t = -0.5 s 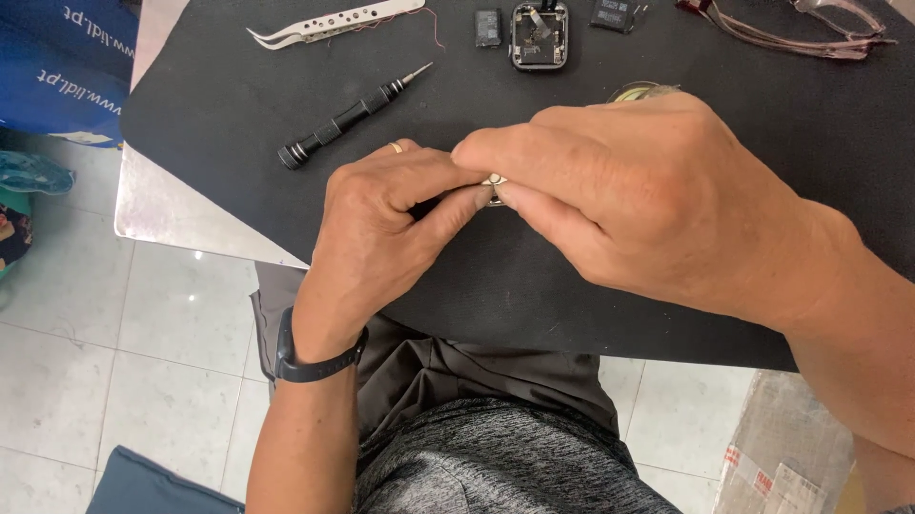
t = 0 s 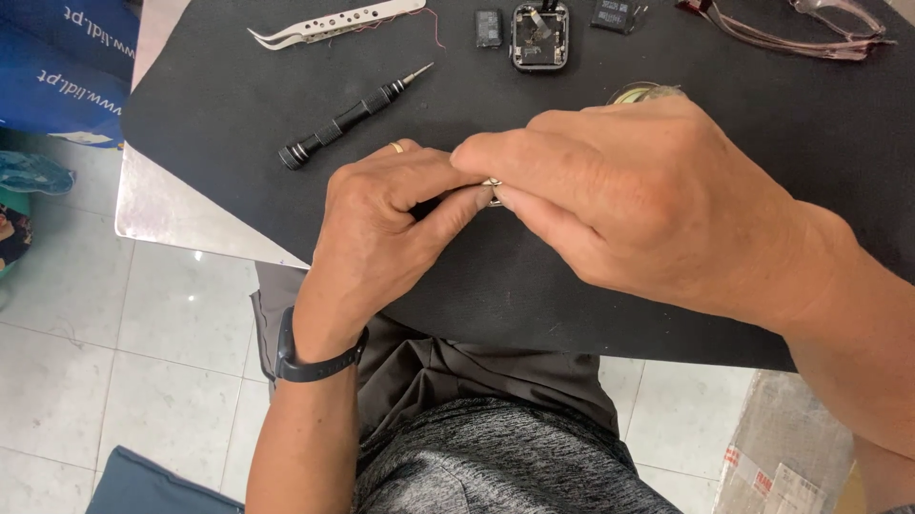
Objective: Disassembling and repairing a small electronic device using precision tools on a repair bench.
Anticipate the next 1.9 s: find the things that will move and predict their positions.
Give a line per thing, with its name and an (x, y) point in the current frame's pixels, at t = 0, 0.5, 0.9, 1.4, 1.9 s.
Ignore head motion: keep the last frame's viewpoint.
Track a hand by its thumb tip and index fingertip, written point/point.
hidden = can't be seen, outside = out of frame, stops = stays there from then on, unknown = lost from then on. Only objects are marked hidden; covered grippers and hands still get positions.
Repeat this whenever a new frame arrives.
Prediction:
thin yellow-handled tool: hidden (590, 115) (589, 115) (577, 126) (564, 122)
right hand: (506, 166)/(476, 155) (506, 175)/(468, 168) (502, 174)/(468, 167) (501, 163)/(468, 178) (502, 153)/(480, 183)

